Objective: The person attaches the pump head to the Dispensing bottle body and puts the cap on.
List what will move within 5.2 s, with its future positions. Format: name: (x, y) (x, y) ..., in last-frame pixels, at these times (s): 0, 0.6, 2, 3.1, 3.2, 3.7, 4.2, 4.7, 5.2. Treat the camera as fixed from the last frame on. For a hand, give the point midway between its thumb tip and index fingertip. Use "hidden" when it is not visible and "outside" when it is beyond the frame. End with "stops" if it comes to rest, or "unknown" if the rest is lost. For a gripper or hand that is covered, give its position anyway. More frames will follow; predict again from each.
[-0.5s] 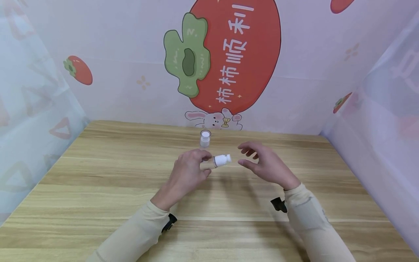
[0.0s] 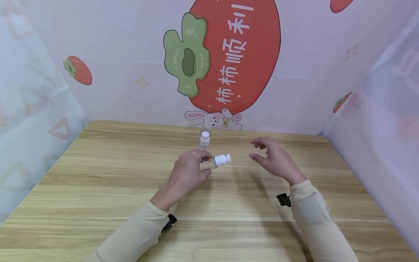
clear plastic cap: (263, 155) (263, 155) (263, 156) (252, 149) (249, 149) (243, 151) (238, 154) (234, 156) (228, 158)
right hand: (248, 150) (256, 150) (255, 153) (251, 148) (250, 148) (245, 152) (239, 155) (235, 157) (230, 160)

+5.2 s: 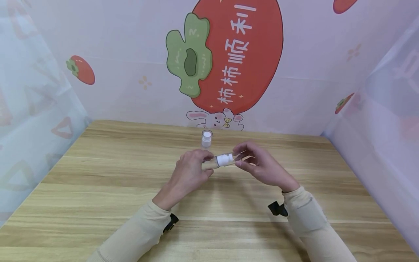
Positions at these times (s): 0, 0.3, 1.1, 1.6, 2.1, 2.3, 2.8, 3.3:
clear bottle with white pump head: (217, 162) (217, 162) (217, 163) (217, 163) (216, 163) (215, 165) (209, 164) (200, 161)
clear plastic cap: (230, 158) (227, 159) (225, 161) (225, 161) (226, 160) (225, 161) (218, 159) (204, 153)
left hand: (210, 166) (212, 166) (213, 168) (213, 168) (214, 168) (213, 171) (208, 169) (199, 163)

